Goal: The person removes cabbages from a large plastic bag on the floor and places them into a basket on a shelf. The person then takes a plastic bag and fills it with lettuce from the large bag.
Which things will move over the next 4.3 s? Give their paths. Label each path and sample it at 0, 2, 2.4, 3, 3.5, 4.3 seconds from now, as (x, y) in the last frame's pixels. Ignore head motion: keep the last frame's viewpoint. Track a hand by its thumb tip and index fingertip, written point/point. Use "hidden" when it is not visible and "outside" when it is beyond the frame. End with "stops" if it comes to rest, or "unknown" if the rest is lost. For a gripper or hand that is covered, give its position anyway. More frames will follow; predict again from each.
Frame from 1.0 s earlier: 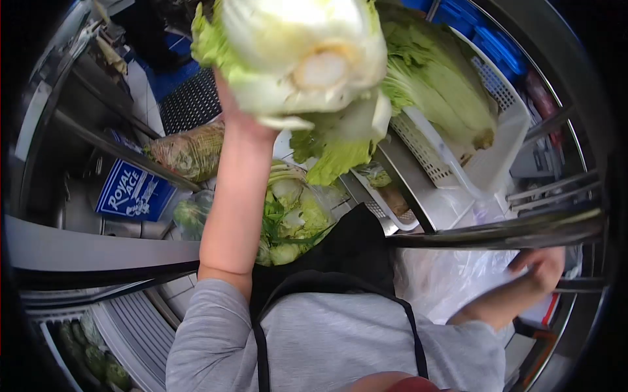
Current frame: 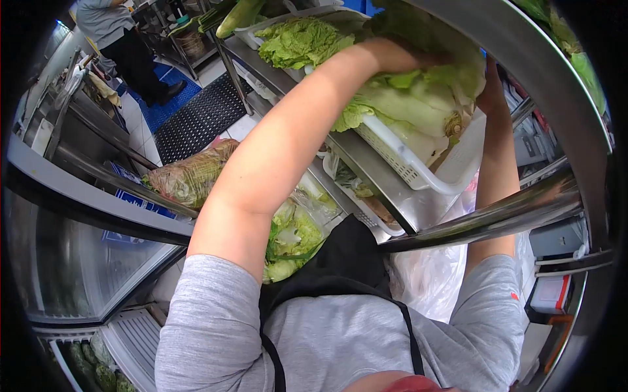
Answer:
large napa cabbage with dark outer leaves: (440, 47) (444, 60) stops

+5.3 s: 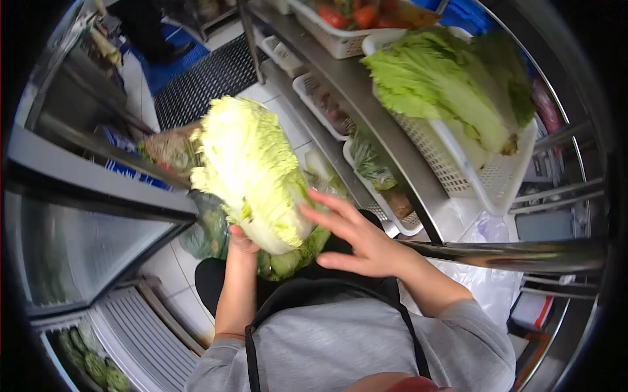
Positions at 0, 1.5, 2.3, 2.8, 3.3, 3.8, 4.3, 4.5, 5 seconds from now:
pale napa cabbage: (252, 171) (514, 70) (518, 94) hidden hidden hidden hidden hidden hidden
long green napa cabbage: (449, 90) (497, 96) (467, 79) (438, 65) (441, 84) (430, 61) (428, 75) (427, 77) (431, 82)
bunch of loose cabbage leaves: hidden hidden (502, 124) (503, 120) (504, 116) (509, 123) (497, 105) (503, 122) (502, 134)
left hand: (235, 230)/(265, 186) (494, 38)/(484, 43) (506, 46)/(493, 46) (447, 27)/(436, 30) (498, 83)/(494, 29) (509, 158)/(508, 113) (491, 122)/(495, 94) (489, 119)/(495, 99) (498, 124)/(495, 72)
right hand: (325, 260)/(311, 212) (547, 108)/(560, 103) (543, 137)/(549, 131) (522, 143)/(540, 97) (523, 118)/(542, 100) (548, 108)/(562, 92) (489, 86)/(493, 47) (506, 95)/(515, 65) (514, 114)/(526, 90)

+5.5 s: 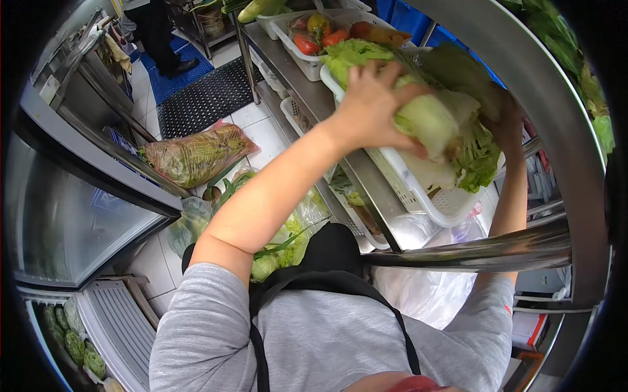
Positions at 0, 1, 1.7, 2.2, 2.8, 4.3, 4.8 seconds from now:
bunch of loose cabbage leaves: (475, 152) (494, 189) (522, 184) (488, 164) (490, 162) (260, 223) (277, 212)
glass refrigerator door: (83, 214) (83, 214) (83, 214) (90, 244) (121, 370) (94, 311) (94, 311)
left hand: (415, 150)/(429, 91) (420, 154)/(421, 94) (346, 151)/(329, 90) (192, 213)/(180, 208) (196, 340)/(192, 340) (236, 218)/(242, 203) (235, 228)/(231, 210)
right hand: (489, 117)/(499, 87) (510, 198)/(521, 180) (523, 186)/(534, 168) (483, 172)/(497, 153) (476, 188)/(492, 171) (258, 225)/(255, 209) (319, 202)/(331, 208)

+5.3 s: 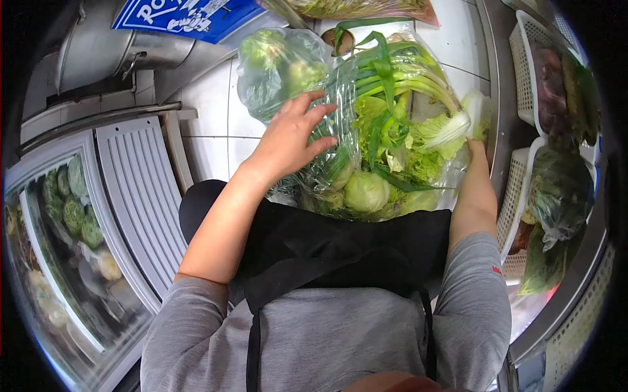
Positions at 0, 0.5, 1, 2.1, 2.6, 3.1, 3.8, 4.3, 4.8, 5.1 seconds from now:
single pale cabbage leaf: (476, 116) (475, 65) hidden hidden hidden hidden hidden hidden hidden hidden
large clear plastic bag of lettuce and leeks: (373, 127) (373, 127) (367, 137) (381, 120) (391, 115) (384, 118) (387, 121) (386, 122) (389, 125) (382, 133)
left hand: (333, 138)/(335, 105) (367, 169)/(374, 147) (334, 211)/(336, 197) (320, 124)/(307, 112) (372, 192)/(366, 181) (348, 159)/(342, 149) (334, 137)/(347, 130) (349, 220)/(357, 210) (351, 234)/(360, 207) (252, 258)/(256, 235)
right hand: (464, 127)/(470, 128) (482, 93)/(489, 91) (392, 206)/(396, 189) (447, 169)/(455, 165) (395, 203)/(399, 194) (402, 168)/(405, 169) (453, 117)/(448, 96) (446, 111)/(465, 106) (397, 199)/(408, 184) (432, 284)/(440, 283)

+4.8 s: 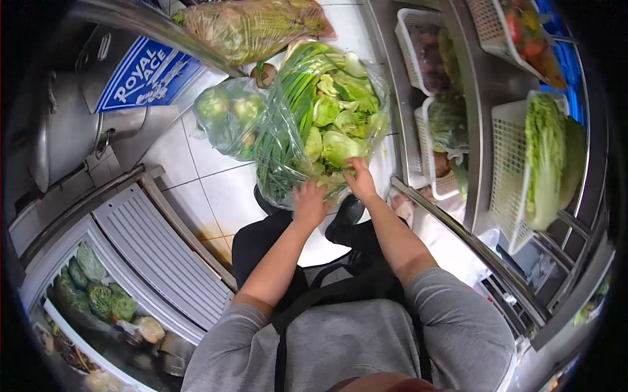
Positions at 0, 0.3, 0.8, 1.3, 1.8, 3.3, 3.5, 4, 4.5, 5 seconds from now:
large clear plastic bag of lettuce and leeks: (322, 127) (320, 143) stops
left hand: (329, 203)/(328, 186) (287, 235)/(286, 220) (254, 349)/(245, 334) (260, 300)/(258, 292) (407, 326)/(405, 320) (452, 360)/(451, 356) (440, 367)/(438, 365) (461, 348)/(457, 346) (479, 330)/(476, 329) (498, 326)/(492, 326)
right hand: (346, 173)/(349, 162) (388, 211)/(394, 209) (455, 304)/(456, 301) (403, 371)/(402, 370) outside (445, 377)/(443, 376) (472, 371)/(470, 370) (487, 341)/(486, 341) (520, 304)/(520, 304) (574, 261)/(573, 259)

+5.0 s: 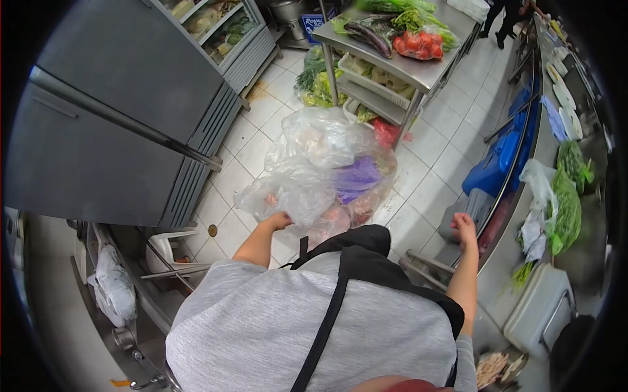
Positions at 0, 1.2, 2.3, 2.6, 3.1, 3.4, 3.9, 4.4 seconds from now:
left hand: (294, 221)/(289, 223) (485, 87)/(483, 88) (511, 34)/(511, 37) (513, 35)/(512, 37) (525, 11)/(523, 6) (527, 10)/(528, 9) (525, 8)/(526, 5) (531, 18)/(531, 17)
right hand: (457, 213)/(456, 215) (493, 115)/(493, 119) unknown

